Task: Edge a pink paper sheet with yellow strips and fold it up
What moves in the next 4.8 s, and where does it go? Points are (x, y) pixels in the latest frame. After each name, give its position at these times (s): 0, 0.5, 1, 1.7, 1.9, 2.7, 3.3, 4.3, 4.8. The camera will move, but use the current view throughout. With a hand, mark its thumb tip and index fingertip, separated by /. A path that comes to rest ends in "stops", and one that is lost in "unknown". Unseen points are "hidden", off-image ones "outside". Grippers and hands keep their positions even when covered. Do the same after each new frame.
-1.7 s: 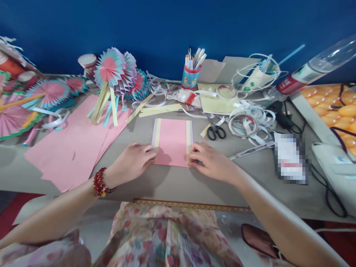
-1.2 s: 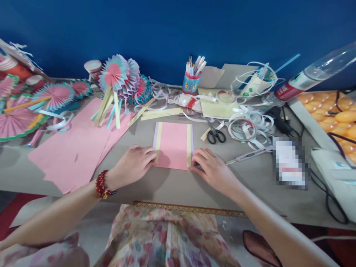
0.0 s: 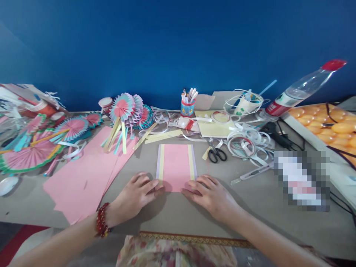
left hand: (151, 195)/(165, 188) (147, 200)/(158, 191) (172, 241)/(182, 196) (164, 237)/(175, 196) (156, 228)/(164, 194) (141, 209)/(150, 207) (151, 189)/(163, 178) (161, 188)/(165, 187) (155, 186)/(160, 188)
right hand: (196, 195)/(183, 191) (194, 195)/(183, 190) (193, 195)/(183, 191) (215, 199)/(197, 193) (213, 197)/(197, 193) (188, 190)/(188, 192) (184, 207)/(179, 197) (194, 187)/(192, 188) (196, 186)/(192, 187)

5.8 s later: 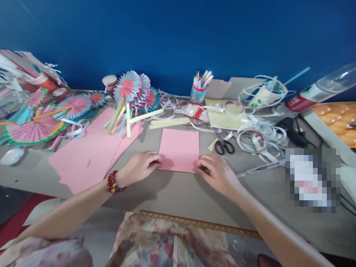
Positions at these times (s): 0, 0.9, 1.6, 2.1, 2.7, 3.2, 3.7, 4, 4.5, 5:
left hand: (161, 161)/(160, 166) (161, 161)/(159, 164) (160, 160)/(159, 164) (161, 162)/(160, 164) (162, 162)/(159, 165) (161, 161)/(159, 166) (159, 161)/(158, 165) (159, 161)/(159, 162) (158, 162)/(166, 161) (178, 196)/(184, 166)
right hand: (196, 166)/(200, 170) (195, 166)/(198, 168) (195, 167)/(198, 169) (195, 166)/(199, 169) (195, 166)/(198, 169) (194, 167)/(198, 169) (195, 168)/(199, 169) (197, 168)/(196, 169) (194, 172)/(183, 168) (190, 174)/(184, 170)

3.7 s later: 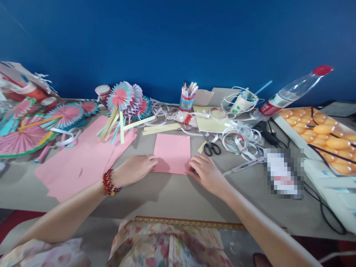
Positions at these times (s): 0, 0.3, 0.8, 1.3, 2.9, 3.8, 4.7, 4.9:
left hand: (153, 165)/(152, 170) (153, 166)/(152, 167) (152, 167)/(160, 165) (172, 198)/(176, 169) (156, 190)/(158, 166) unknown
right hand: (186, 170)/(190, 171) (189, 170)/(187, 171) (186, 174)/(176, 171) (182, 177)/(176, 173) (193, 178)/(186, 172) (184, 174)/(177, 166) (189, 167)/(186, 169) (188, 167)/(186, 169)

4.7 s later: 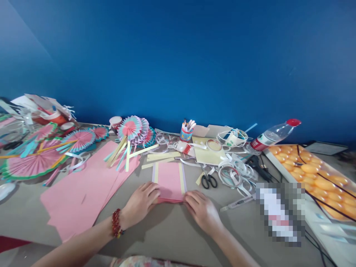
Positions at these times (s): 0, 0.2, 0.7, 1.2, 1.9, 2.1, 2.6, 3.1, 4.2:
left hand: (156, 199)/(160, 196) (158, 204)/(159, 199) (155, 197)/(155, 200) (156, 191)/(155, 195) (153, 185)/(154, 190) stops
right hand: (186, 200)/(183, 201) (186, 200)/(183, 202) (189, 201)/(186, 204) (188, 196)/(187, 201) (185, 190)/(188, 194) stops

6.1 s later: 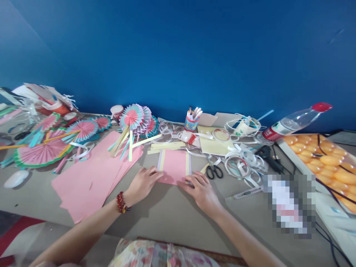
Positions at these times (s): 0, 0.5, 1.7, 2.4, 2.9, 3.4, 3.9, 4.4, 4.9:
pink paper sheet with yellow edge strips: (174, 168) (174, 168) (175, 167) (173, 168) (173, 177) (166, 174) (174, 175) stops
left hand: (156, 177)/(163, 177) (158, 184)/(170, 183) (164, 209)/(166, 181) (153, 192)/(153, 175) (161, 194)/(168, 190) (168, 188)/(177, 182) (166, 190)/(170, 188) (160, 190)/(163, 191) (161, 186)/(161, 189)
right hand: (189, 186)/(178, 183) (186, 188)/(177, 183) (191, 204)/(184, 187) (181, 186)/(177, 184) (171, 202)/(165, 194) (182, 200)/(177, 189) (188, 194)/(184, 195) (191, 192)/(187, 194) (190, 191)/(188, 194)

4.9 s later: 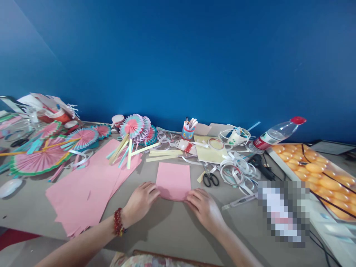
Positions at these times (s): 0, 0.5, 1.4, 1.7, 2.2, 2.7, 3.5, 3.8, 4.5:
left hand: (159, 194)/(159, 197) (160, 186)/(158, 192) stops
right hand: (188, 199)/(186, 202) (186, 192)/(187, 196) (187, 193)/(187, 194) (187, 193)/(187, 194) (187, 193)/(187, 194) stops

